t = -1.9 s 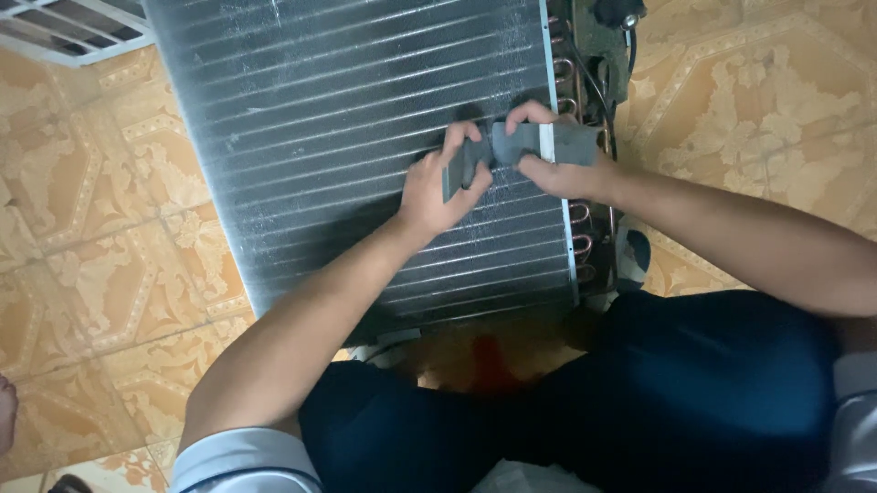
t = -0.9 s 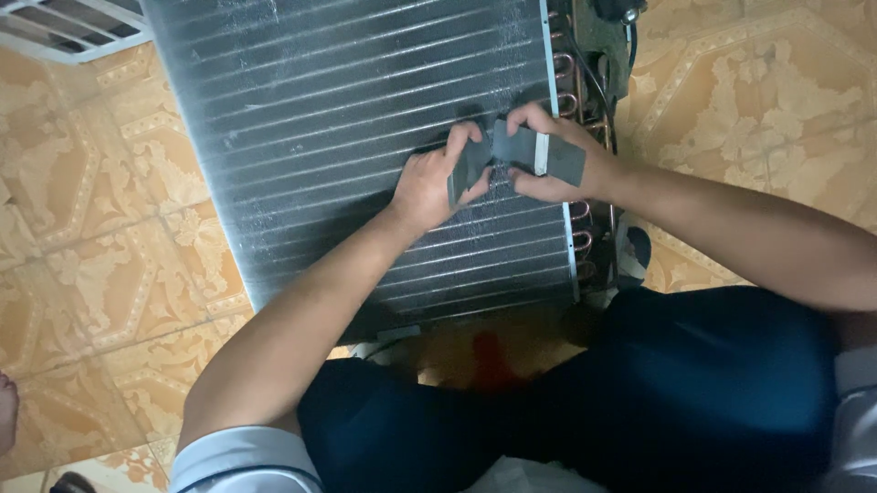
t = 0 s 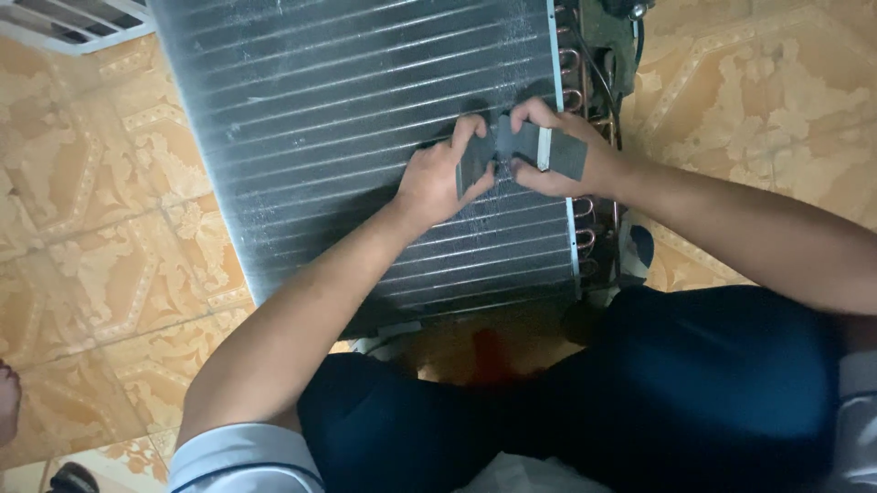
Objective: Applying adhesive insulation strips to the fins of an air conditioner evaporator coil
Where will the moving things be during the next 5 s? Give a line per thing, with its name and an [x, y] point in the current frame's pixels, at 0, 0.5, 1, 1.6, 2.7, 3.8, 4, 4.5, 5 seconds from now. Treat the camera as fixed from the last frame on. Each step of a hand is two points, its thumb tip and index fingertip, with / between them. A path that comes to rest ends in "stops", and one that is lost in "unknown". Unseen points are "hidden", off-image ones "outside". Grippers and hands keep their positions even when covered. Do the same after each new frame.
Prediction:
gray flat strip: [474, 162] [471, 153] [478, 154] [478, 150] [468, 147] stops
gray flat strip with white band: [543, 148] [541, 141] [543, 144] [543, 130] [542, 127] [543, 118] stops
right hand: [515, 164]/[515, 129] [510, 160]/[511, 129] [509, 154]/[509, 132] [518, 156]/[509, 129] [520, 147]/[507, 115] stops

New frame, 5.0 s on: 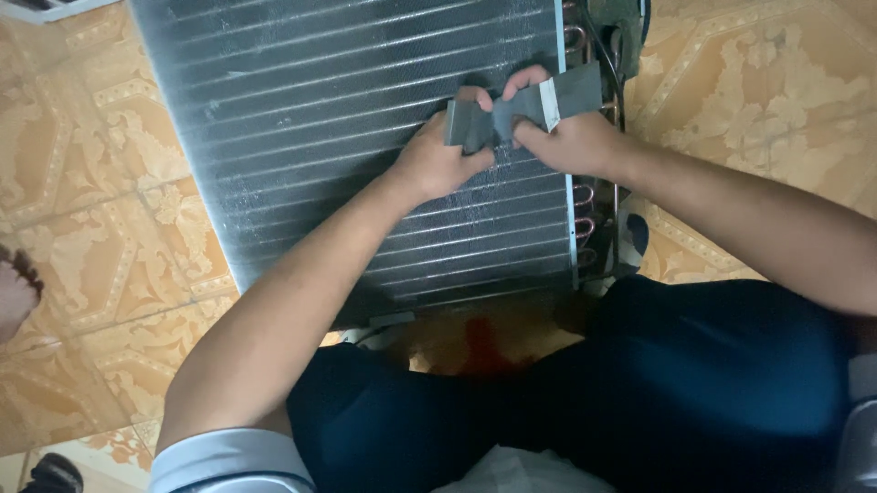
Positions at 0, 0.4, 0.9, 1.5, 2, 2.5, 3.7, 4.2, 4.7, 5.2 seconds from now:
gray flat strip with white band: [548, 103] [548, 104] [549, 101] [546, 103] [540, 103] [542, 103] [542, 98] [540, 107] [531, 118] [535, 116]
right hand: [524, 126]/[509, 93] [522, 125]/[507, 94] [527, 126]/[510, 94] [519, 125]/[507, 94] [513, 121]/[505, 95] [518, 125]/[506, 96] [518, 124]/[502, 102] [515, 129]/[504, 101] [504, 136]/[500, 108] [508, 136]/[501, 107]

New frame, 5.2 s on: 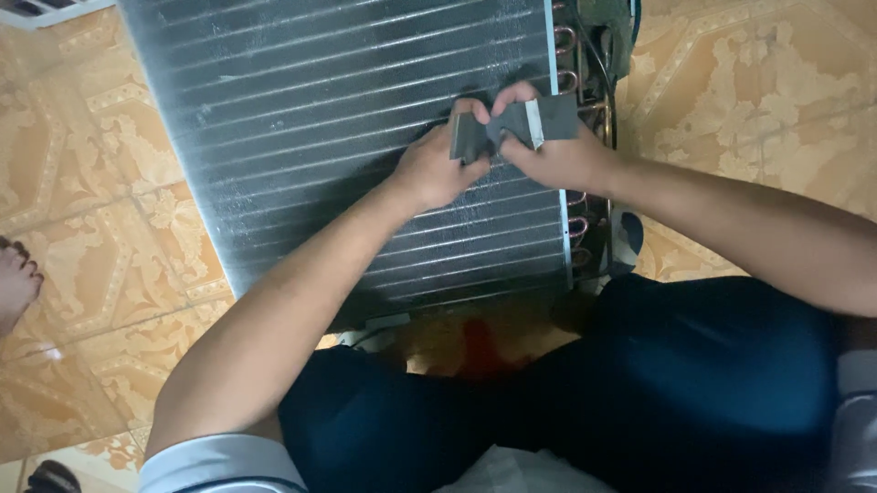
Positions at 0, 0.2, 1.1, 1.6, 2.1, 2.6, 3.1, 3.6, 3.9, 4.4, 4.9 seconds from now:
gray flat strip with white band: [533, 122] [533, 119] [538, 114] [542, 109] [539, 113] [538, 109] [549, 97] [545, 98] [546, 94] [532, 107] [533, 114]
left hand: [478, 165]/[482, 118] [478, 165]/[482, 118] [480, 163]/[485, 117] [482, 160]/[485, 116] [481, 161]/[483, 112] [487, 149]/[483, 113] [479, 159]/[479, 103] [478, 154]/[481, 102] [482, 157]/[484, 114] [477, 160]/[481, 118] [481, 165]/[483, 125]
right hand: [506, 142]/[498, 113] [512, 138]/[500, 110] [510, 135]/[504, 111] [515, 132]/[507, 107] [510, 132]/[505, 106] [516, 128]/[504, 105] [521, 121]/[506, 98] [517, 120]/[502, 97] [514, 122]/[501, 97] [510, 133]/[498, 107] [507, 132]/[496, 109]

